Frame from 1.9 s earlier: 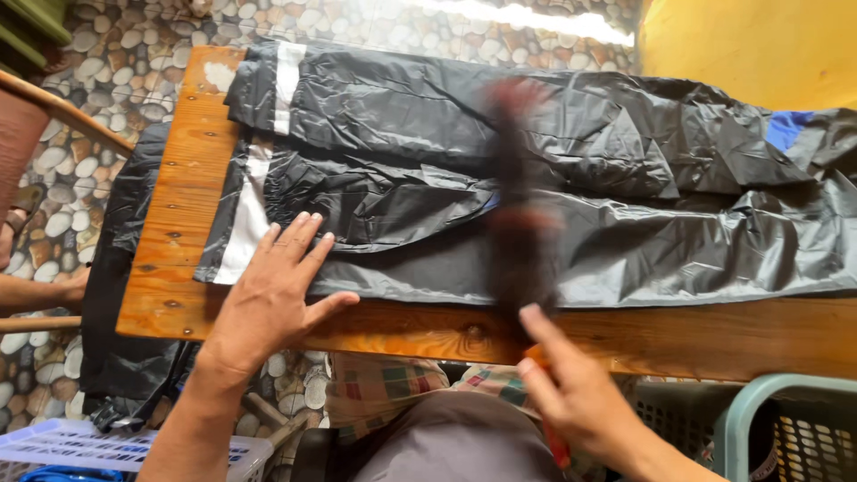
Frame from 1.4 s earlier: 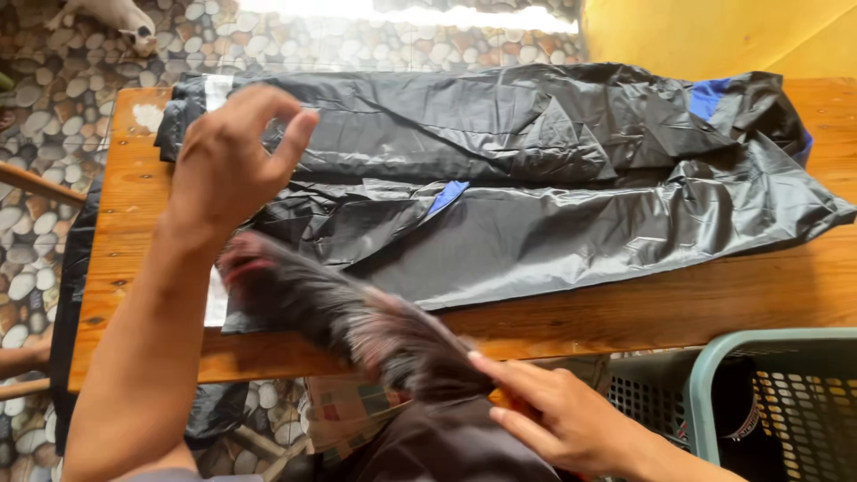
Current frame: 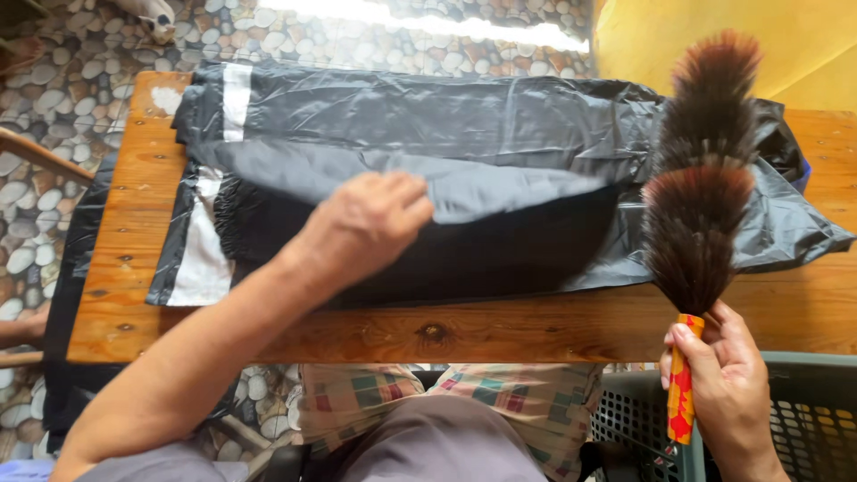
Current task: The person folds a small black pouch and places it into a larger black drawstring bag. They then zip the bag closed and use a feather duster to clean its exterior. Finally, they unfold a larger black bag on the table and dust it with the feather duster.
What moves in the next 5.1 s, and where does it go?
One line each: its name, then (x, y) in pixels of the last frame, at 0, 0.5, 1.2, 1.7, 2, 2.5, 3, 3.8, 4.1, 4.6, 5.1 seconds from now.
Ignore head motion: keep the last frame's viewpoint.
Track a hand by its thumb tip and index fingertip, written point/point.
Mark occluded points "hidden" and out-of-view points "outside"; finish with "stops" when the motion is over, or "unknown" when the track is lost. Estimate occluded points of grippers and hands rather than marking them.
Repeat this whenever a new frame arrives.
feather duster with orange handle: (696, 228) (646, 227) (382, 263) (465, 269) (594, 244) (708, 274) (743, 271) (809, 253) (821, 268) (606, 236) (329, 244)
black raincoat with white and blue stripes: (489, 187) (477, 188) (492, 190) (492, 190) (492, 190) (492, 190) (481, 187) (478, 186) (474, 196) stops
left hand: (413, 208)/(412, 216) (399, 316)/(377, 235) (343, 310)/(339, 279) (368, 251)/(357, 225) (362, 104)/(353, 93) (455, 94)/(448, 76) (475, 96)/(465, 67) (476, 145)/(470, 160) (461, 252)/(457, 259) (372, 264)/(349, 218) (376, 282)/(353, 240)
right hand: (681, 329)/(689, 294) (638, 317)/(644, 283) (433, 344)/(431, 297) (503, 366)/(498, 316) (561, 333)/(574, 297) (674, 363)/(686, 338) (692, 360)/(707, 336) (735, 352)/(761, 330) (757, 353)/(789, 327) (579, 317)/(601, 284) (382, 312)/(384, 273)

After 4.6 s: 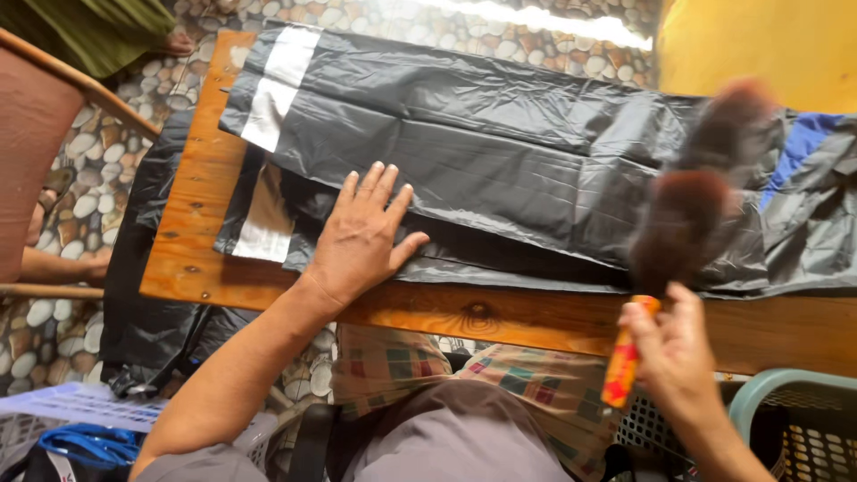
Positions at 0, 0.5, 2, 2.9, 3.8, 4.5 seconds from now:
feather duster with orange handle: (678, 230) (399, 205) outside outside hidden hidden
black raincoat with white and blue stripes: (529, 174) (528, 182) (528, 182) (536, 176) (535, 172) (547, 192)
left hand: (426, 236)/(409, 188) (428, 254)/(410, 210) (430, 251)/(418, 217) (420, 184)/(421, 177) (340, 30)/(302, 13) (394, 74)/(371, 38)
right hand: (632, 313)/(658, 284) (435, 283)/(438, 245) outside (694, 284)/(700, 229) (749, 84)/(761, 47) (643, 118)/(654, 90)

